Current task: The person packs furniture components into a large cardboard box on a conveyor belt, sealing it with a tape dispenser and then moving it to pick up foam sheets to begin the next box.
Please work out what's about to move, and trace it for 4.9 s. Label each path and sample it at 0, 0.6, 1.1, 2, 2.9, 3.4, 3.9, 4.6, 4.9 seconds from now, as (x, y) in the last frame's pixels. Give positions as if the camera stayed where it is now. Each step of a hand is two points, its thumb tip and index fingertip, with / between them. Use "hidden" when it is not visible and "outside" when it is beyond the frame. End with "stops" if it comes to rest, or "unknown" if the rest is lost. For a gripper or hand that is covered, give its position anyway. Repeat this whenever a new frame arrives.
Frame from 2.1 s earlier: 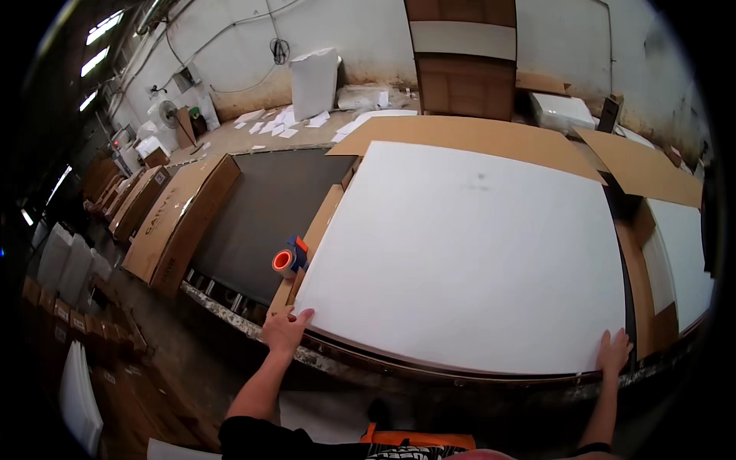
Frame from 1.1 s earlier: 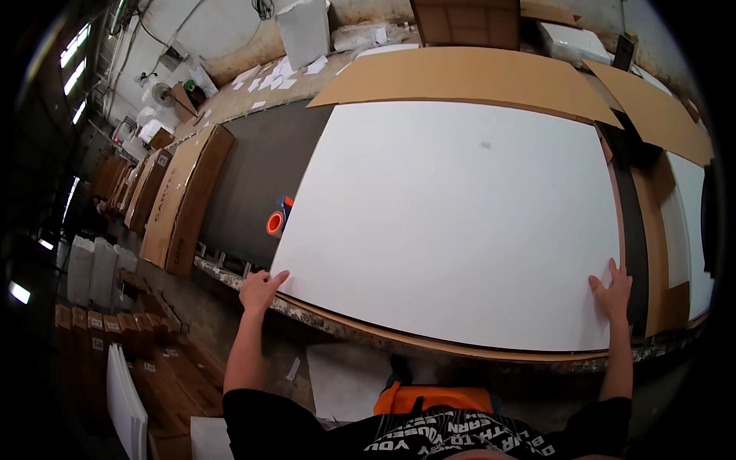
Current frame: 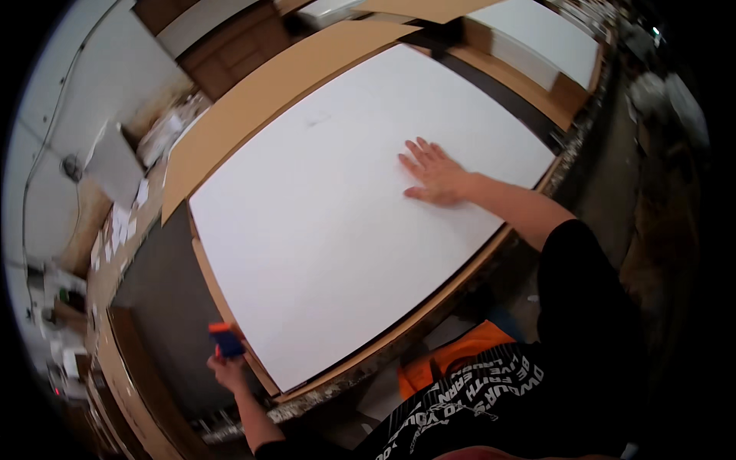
large GARVEE cardboard box: (339, 201) (339, 201) (339, 201) (339, 201) (334, 192) (345, 205) (340, 214) (349, 225) (368, 200)
orange and blue tape dispenser: (227, 342) (493, 153) (542, 110) (540, 116) stops
left hand: (228, 358)/(216, 356) (517, 200)/(531, 182) (432, 320)/(396, 279) (339, 343)/(286, 337) (408, 307)/(365, 305) (417, 296)/(374, 291) (431, 314)/(394, 298) (353, 341)/(312, 329) (396, 311)/(364, 242)
right hand: (408, 194)/(403, 156) (525, 144)/(511, 125) (551, 130)/(553, 102) (506, 247)/(479, 210) (394, 27)/(392, 29) (444, 72)/(443, 67) (505, 232)/(498, 200) (487, 249)/(472, 225) (485, 251)/(475, 226)

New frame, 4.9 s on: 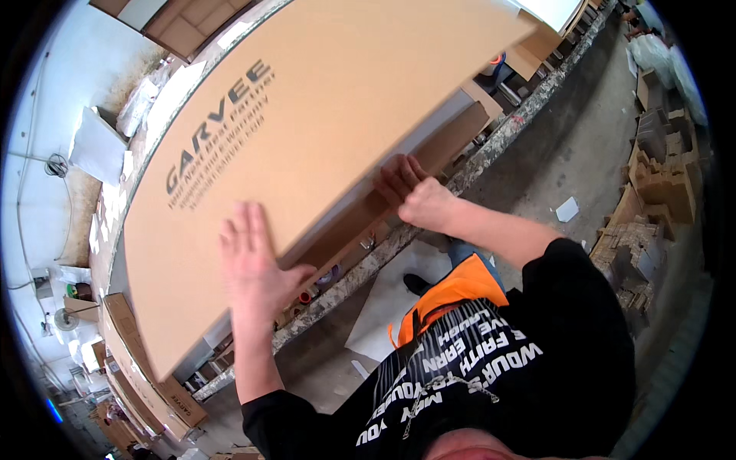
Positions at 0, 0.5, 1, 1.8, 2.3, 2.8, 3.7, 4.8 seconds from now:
large GARVEE cardboard box: (299, 155) (311, 151) (324, 136) (319, 147) (294, 185) (292, 191) (244, 234) (214, 267)
orange and blue tape dispenser: (495, 66) (495, 66) (495, 66) (544, 111) (455, 184) (444, 210) (330, 304) (224, 280)
left hand: (300, 269)/(255, 209) (314, 285)/(293, 244) (371, 218)/(363, 158) (375, 216)/(370, 160) (380, 206)/(380, 155) (287, 305)/(253, 263) (274, 298)/(249, 259) (181, 361)/(177, 348)
right hand: (401, 205)/(385, 180) (432, 132)/(430, 119) (439, 143)/(437, 131) (549, 117)/(552, 91) (469, 197)/(458, 180) (454, 212)/(441, 182) (353, 305)/(347, 287) (256, 329)/(246, 319)

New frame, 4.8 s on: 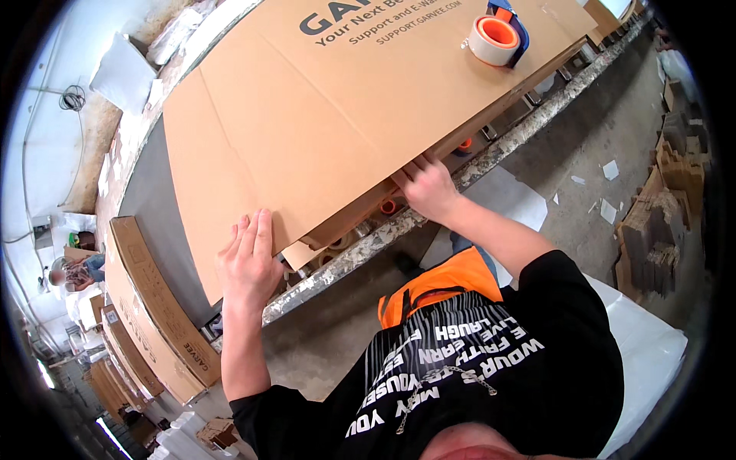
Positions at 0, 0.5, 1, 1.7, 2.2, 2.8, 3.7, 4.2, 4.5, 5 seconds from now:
large GARVEE cardboard box: (368, 86) (363, 87) (366, 88) (355, 83) (351, 84) (346, 84) (353, 84) stops
orange and blue tape dispenser: (498, 36) (498, 36) (360, 81) (421, 258) (403, 186) (476, 200) (431, 229) (440, 168) (429, 159) (469, 123)
left hand: (257, 243)/(263, 210) (331, 246)/(316, 196) (338, 239)/(320, 196) (362, 202)/(321, 160) (350, 218)/(304, 169) (422, 174)/(390, 119) (365, 216)/(372, 212) (272, 261)/(271, 267) (263, 265)/(243, 307) (294, 250)/(274, 237)
right hand: (404, 184)/(392, 168) (478, 162)/(487, 149) (385, 73)/(370, 49) (404, 275)/(401, 256) (399, 170)/(399, 147) (485, 223)/(470, 189) (476, 218)/(431, 226) (493, 158)/(445, 170) (475, 158)/(434, 163) (487, 145)/(465, 136)

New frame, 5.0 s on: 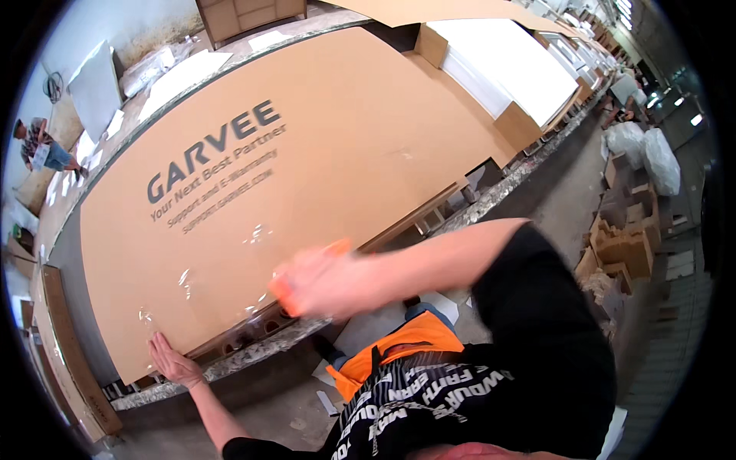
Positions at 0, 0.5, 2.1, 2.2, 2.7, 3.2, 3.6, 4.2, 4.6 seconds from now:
large GARVEE cardboard box: (265, 190) (265, 190) (249, 208) (243, 216) (238, 181) (233, 185) (245, 191) (233, 216) (230, 214)
orange and blue tape dispenser: (305, 282) (464, 177) (392, 156) stops
left hand: (169, 349)/(156, 333) (426, 208)/(398, 164) (215, 312)/(195, 304) (217, 329)/(203, 311) (138, 238)/(133, 235) (235, 292)/(214, 283) (290, 271)/(250, 256) (256, 388)/(202, 355) (249, 368)/(208, 356)
right hand: (325, 303)/(303, 292) (478, 195)/(467, 185) (402, 113)/(394, 110) (400, 121)/(383, 119) (340, 214)/(358, 188) (320, 130)/(325, 113) (349, 73)/(362, 74) (381, 242)/(406, 217) (393, 292)/(404, 256)

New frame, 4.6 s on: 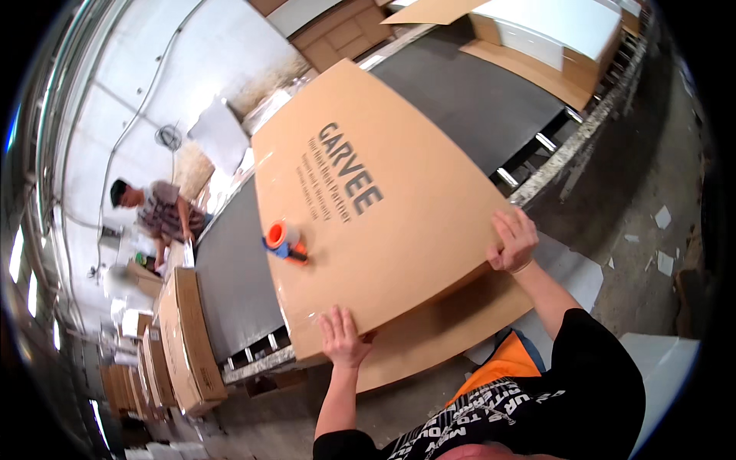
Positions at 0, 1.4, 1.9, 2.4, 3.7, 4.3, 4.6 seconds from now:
large GARVEE cardboard box: (368, 219) (347, 192) (342, 191) (339, 205) (340, 217) (339, 221) (351, 204)
orange and blue tape dispenser: (284, 243) (309, 219) (458, 162) (490, 134) (448, 306) (408, 342) (514, 289)
left hand: (375, 330)/(341, 311) (472, 238)/(451, 212) (466, 272)/(451, 230) (467, 243)/(440, 196) (362, 353)/(334, 321) (363, 344)/(337, 320) (374, 341)/(342, 310)
right hand: (489, 244)/(494, 213) (326, 236)/(319, 229) (450, 154)/(463, 146) (493, 133)/(477, 108) (460, 310)/(448, 283) (392, 365)/(392, 356) (514, 296)/(511, 260)

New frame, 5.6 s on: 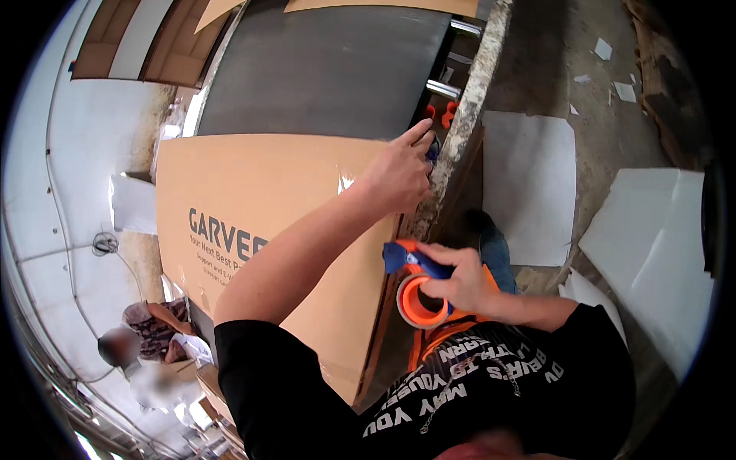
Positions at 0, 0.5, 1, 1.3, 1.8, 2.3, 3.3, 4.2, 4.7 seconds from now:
large GARVEE cardboard box: (282, 247) (278, 339) (305, 356) (319, 344) (321, 354) (332, 340) (314, 308) (306, 228) (303, 214)
orange and blue tape dispenser: (419, 283) (376, 405) (354, 397) (359, 401) (366, 406) (414, 379) (488, 331) (444, 250) (428, 186)
left hand: (419, 197)/(411, 196) (384, 357)/(383, 339) (357, 390)/(373, 383) (346, 382)/(376, 376) (351, 404)/(346, 379) (353, 391)/(353, 386) (421, 163)/(377, 97) (416, 249)/(365, 205) (416, 253)/(368, 214)
right hand: (426, 284)/(418, 245) (381, 410)/(384, 386) (354, 407)/(359, 392) (339, 406)/(341, 397) (368, 412)/(366, 396) (420, 384)/(417, 365) (485, 338)/(499, 315) (456, 253)/(440, 242) (428, 183)/(397, 186)

